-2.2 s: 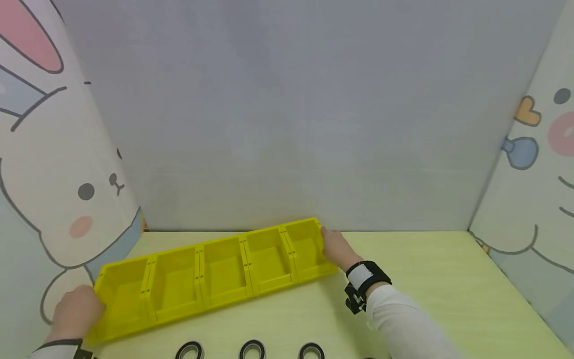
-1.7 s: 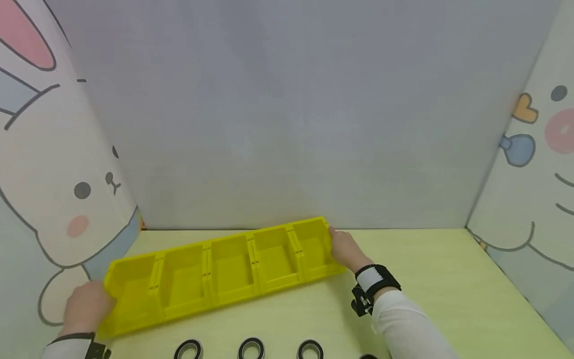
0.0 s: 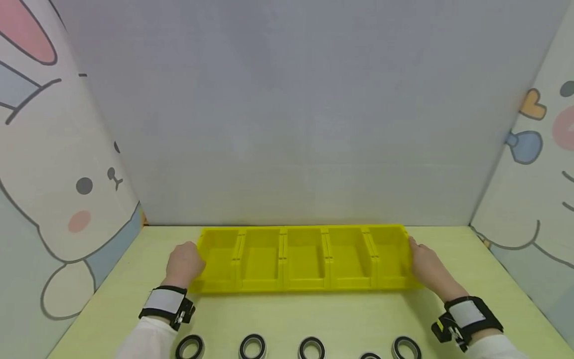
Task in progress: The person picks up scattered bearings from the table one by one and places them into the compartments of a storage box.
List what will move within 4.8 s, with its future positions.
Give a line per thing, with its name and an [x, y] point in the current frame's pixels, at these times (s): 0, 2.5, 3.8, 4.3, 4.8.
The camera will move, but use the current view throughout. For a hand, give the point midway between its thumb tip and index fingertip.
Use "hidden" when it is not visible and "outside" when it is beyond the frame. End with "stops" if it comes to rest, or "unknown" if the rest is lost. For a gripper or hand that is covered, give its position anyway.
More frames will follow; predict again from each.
black and silver bearing: [406, 349] [403, 346] [402, 248] [394, 254] [392, 264]

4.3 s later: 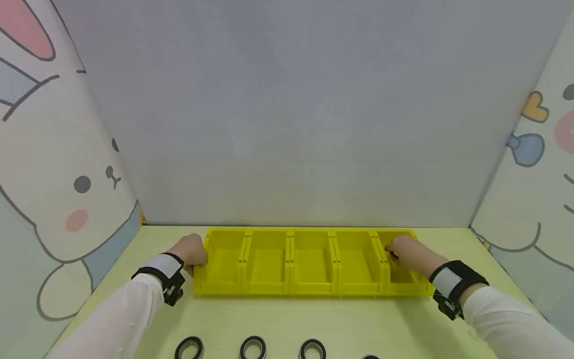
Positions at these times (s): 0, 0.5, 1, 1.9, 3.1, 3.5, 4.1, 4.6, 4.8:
black and silver bearing: [370, 357] [370, 357] [370, 357] hidden hidden hidden [371, 324] [358, 261] [352, 258]

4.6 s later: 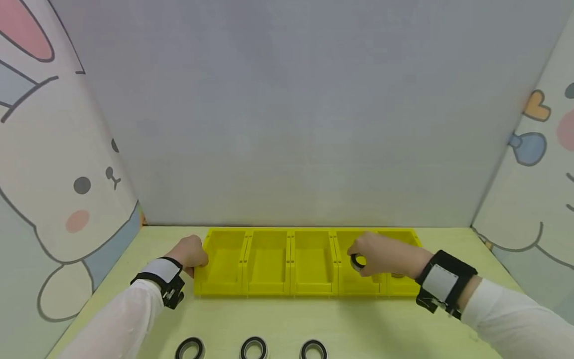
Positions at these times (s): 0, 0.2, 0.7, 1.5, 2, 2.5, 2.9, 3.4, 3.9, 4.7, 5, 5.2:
black and silver bearing: [359, 261] [353, 258] [350, 270] [354, 273] stops
black and silver bearing: [313, 351] [313, 351] [313, 351] [313, 351] [313, 351] [313, 351] [313, 351] hidden hidden [309, 272] [313, 253] [310, 259]
right hand: [343, 261] [338, 257] [335, 264] [326, 245] [297, 300] [289, 342] [286, 350] [292, 351] [293, 353] [299, 266] [301, 250] [302, 256]

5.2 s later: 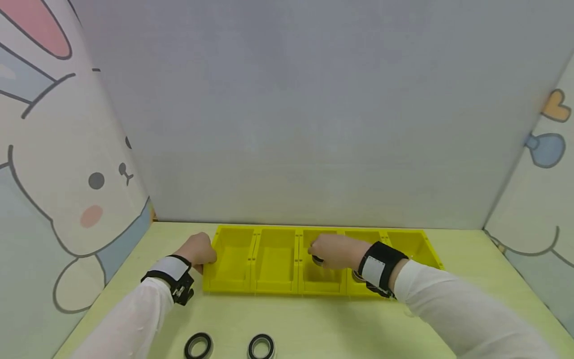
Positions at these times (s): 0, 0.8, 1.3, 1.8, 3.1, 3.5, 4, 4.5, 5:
black and silver bearing: [261, 348] [261, 348] [261, 348] [261, 348] [261, 348] [259, 353] [257, 353] [257, 315] [262, 265]
right hand: [310, 255] [308, 262] [300, 244] [254, 256] [242, 349] [247, 342] [250, 341] [251, 307] [260, 263]

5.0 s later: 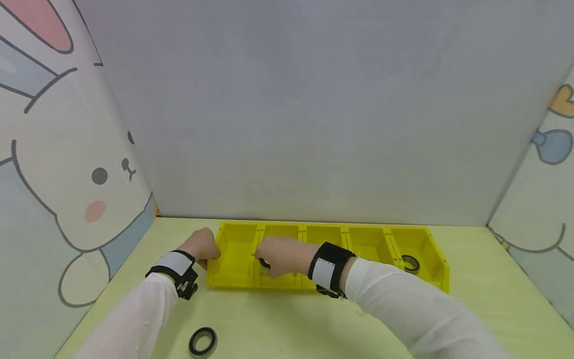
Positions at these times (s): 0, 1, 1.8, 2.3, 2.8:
black and silver bearing: [265, 261] hidden [281, 262] stops
right hand: [264, 259] [270, 253] [201, 288] [190, 336] [195, 339]

